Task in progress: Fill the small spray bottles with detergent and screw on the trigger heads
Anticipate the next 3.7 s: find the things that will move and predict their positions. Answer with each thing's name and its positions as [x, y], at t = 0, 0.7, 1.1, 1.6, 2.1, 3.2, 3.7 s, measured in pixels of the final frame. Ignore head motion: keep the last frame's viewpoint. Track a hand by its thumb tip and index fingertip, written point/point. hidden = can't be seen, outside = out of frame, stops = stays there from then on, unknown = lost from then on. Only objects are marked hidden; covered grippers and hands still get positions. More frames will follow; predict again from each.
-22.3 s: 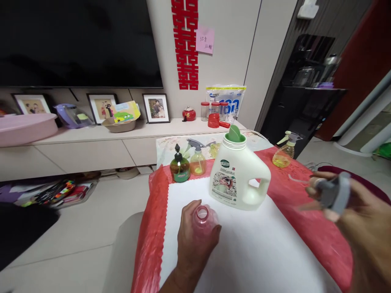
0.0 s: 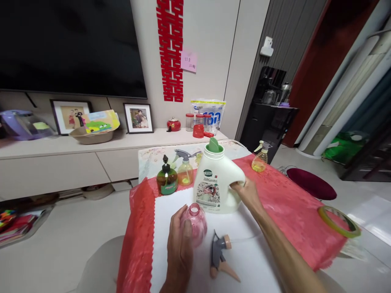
pink translucent spray bottle: [194, 225] [200, 233] stops
grey and peach trigger head: [218, 251] [219, 253] [224, 254] [227, 235] [201, 238] [133, 168] [181, 178]
pale green detergent jug: [216, 181] [225, 186] stops
left hand: [185, 216]/[185, 207] [172, 217]/[173, 207] [175, 225]/[170, 214] [233, 266]/[220, 232] [224, 256]/[208, 226] [173, 170]/[154, 159] [198, 186]/[192, 176]
right hand: [228, 179]/[231, 181] [237, 253]/[226, 241] [234, 249]/[227, 244] [238, 242]/[232, 218] [215, 251]/[206, 231] [237, 230]/[231, 218] [233, 226]/[225, 216]

